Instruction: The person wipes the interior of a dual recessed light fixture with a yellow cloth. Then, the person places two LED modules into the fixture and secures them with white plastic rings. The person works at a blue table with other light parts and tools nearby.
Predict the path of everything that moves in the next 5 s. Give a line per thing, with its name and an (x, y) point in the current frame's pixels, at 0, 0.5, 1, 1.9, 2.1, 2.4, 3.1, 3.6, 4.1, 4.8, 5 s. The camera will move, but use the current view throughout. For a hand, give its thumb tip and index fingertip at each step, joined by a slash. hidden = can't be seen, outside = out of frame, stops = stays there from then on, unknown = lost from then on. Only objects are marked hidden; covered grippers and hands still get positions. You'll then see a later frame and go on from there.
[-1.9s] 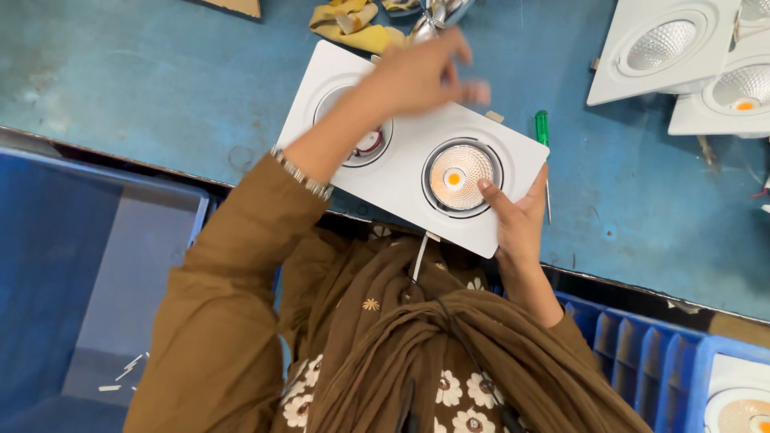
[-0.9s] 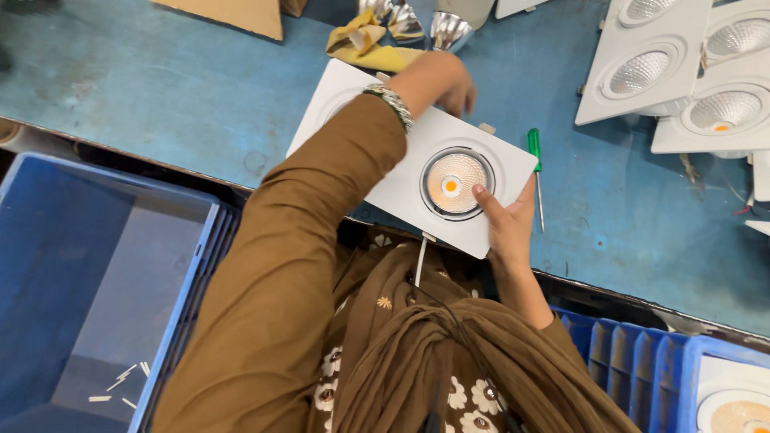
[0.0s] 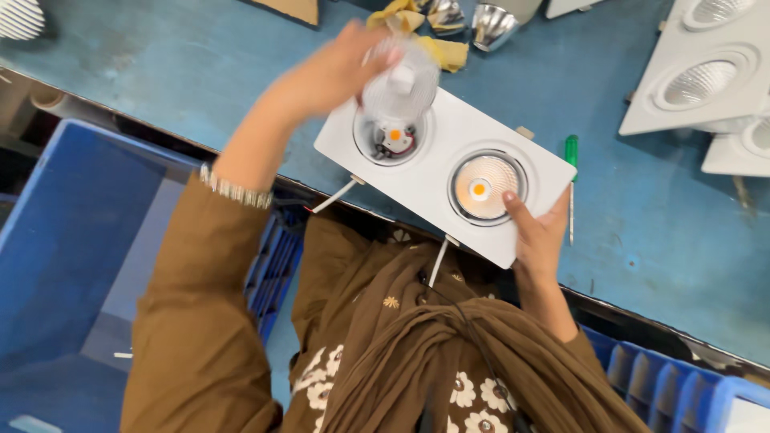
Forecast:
faceted silver reflector cup: (399, 82) (389, 135) (387, 125) (378, 125) (377, 127) (375, 130) (376, 128) (385, 125) (387, 125) (374, 121) (373, 124)
open cardboard box: (289, 8) (289, 8) (289, 8) (289, 8) (289, 8) (289, 8) (289, 8) (289, 8) (289, 8) (289, 8) outside
left hand: (394, 59)/(397, 50) (387, 127)/(390, 97) (385, 120)/(387, 93) (377, 133)/(384, 101) (381, 140)/(383, 99) (373, 153)/(387, 109) (372, 137)/(380, 91) (385, 113)/(377, 90) (390, 111)/(379, 88) (343, 4)/outside outside
right hand: (507, 194)/(544, 159) (509, 195)/(539, 163) (514, 185)/(588, 157) (392, 186)/(395, 141) (393, 184)/(394, 139) (397, 184)/(392, 150) (390, 201)/(393, 152) (388, 215)/(392, 149) (408, 208)/(390, 159) (400, 203)/(385, 149) (399, 205)/(382, 157)

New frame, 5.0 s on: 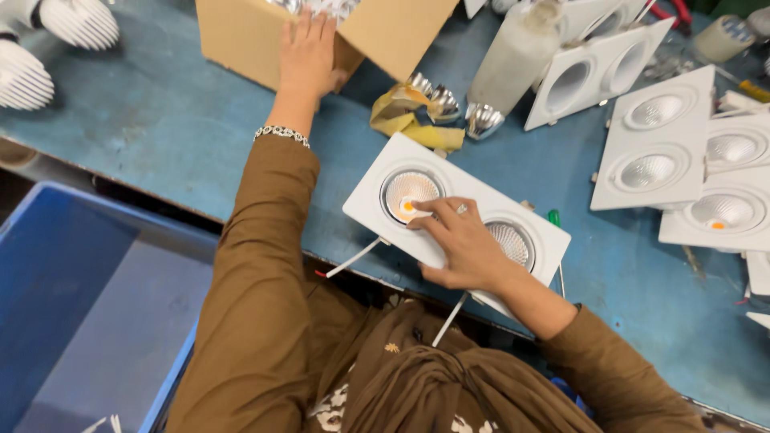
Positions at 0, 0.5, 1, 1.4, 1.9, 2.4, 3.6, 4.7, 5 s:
faceted silver reflector cup: (411, 197) (418, 194) (427, 197) (423, 194) (413, 193) (402, 186) (427, 203) (426, 191) (426, 191)
open cardboard box: (319, 34) (326, 48) (314, 54) stops
white plastic ring: hidden hidden hidden hidden hidden hidden (474, 163) (448, 179) (501, 160)
left hand: (343, 71)/(332, 16) (312, 90)/(306, 74) (291, 76)/(281, 50) (338, 14)/outside (344, 29)/outside (366, 45)/outside (477, 162)/(496, 155) (436, 160)/(454, 141) (471, 201)/(452, 130)
right hand: (424, 268)/(413, 225) (423, 266)/(413, 224) (423, 269)/(413, 225) (420, 270)/(412, 223) (430, 290)/(412, 237) (425, 290)/(404, 233) (412, 286)/(403, 233) (490, 180)/(469, 173) (518, 189)/(515, 180)

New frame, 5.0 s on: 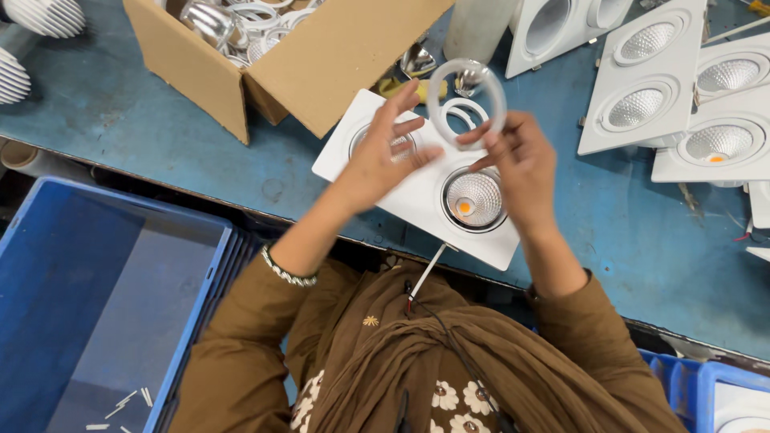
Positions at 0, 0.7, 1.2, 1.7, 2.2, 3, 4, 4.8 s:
white dual recessed light fixture: (428, 176) (423, 173) (422, 176) (427, 177) (419, 189) (423, 177) (422, 175) (417, 177)
white plastic ring: (466, 105) (401, 158) (432, 176) (402, 165) (387, 154) (444, 223) (441, 222) (439, 231)
left hand: (436, 154)/(411, 79) (428, 196)/(399, 116) (456, 201)/(429, 132) (428, 193)/(397, 116) (429, 179)/(384, 110) (456, 262)/(457, 184) (463, 256)/(449, 183) (489, 217)/(461, 149)
right hand: (487, 134)/(485, 125) (494, 130)/(491, 129) (485, 143)/(487, 151) (490, 154)/(484, 168) (455, 142)/(448, 147) (473, 182)/(456, 179) (472, 183)/(456, 177) (473, 173)/(452, 176)

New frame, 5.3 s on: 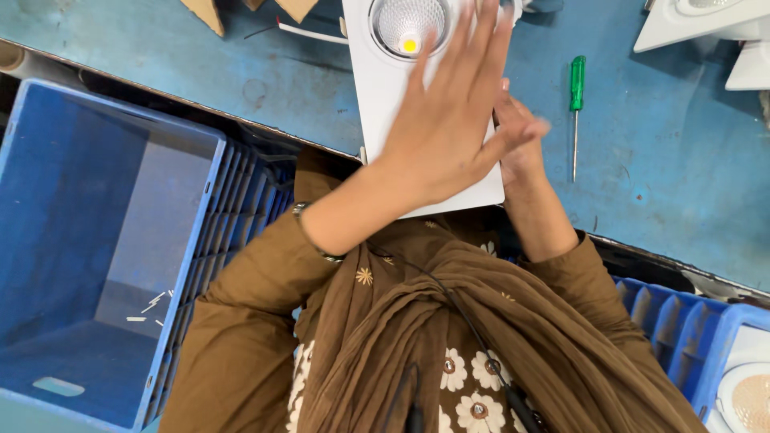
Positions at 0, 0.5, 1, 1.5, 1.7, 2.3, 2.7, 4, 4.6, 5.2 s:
white dual recessed light fixture: (421, 84) (420, 83) (423, 83) (420, 84) (422, 82) (407, 92) (408, 94) (428, 89) stops
white plastic ring: (510, 10) (510, 10) (510, 10) (510, 10) (510, 10) (510, 10) (510, 10) (423, 20) (425, 20) (426, 31)
left hand: (517, 141)/(491, 45) (518, 162)/(485, 61) (508, 158)/(482, 64) (508, 165)/(490, 72) (507, 155)/(483, 52) (397, 109)/(395, 41) (460, 64)/(462, 2) (430, 64)/(441, 24) (443, 36)/outside outside
right hand: (504, 84)/(475, 80) (504, 84)/(475, 83) (501, 87)/(472, 83) (494, 88)/(469, 84) (490, 94)/(470, 84) (463, 98)/(449, 80) (454, 113)/(448, 76) (478, 133)/(478, 92) stops

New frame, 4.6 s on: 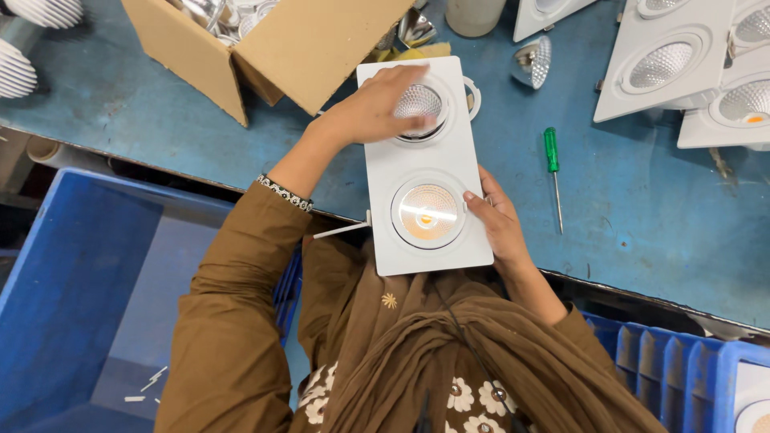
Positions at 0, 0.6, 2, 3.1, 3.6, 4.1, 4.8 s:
left hand: (432, 122)/(427, 58) (485, 81)/(452, 20) (413, 140)/(437, 76) (408, 146)/(442, 86) (415, 145)/(441, 89) (484, 106)/(443, 35) (487, 105)/(450, 43)

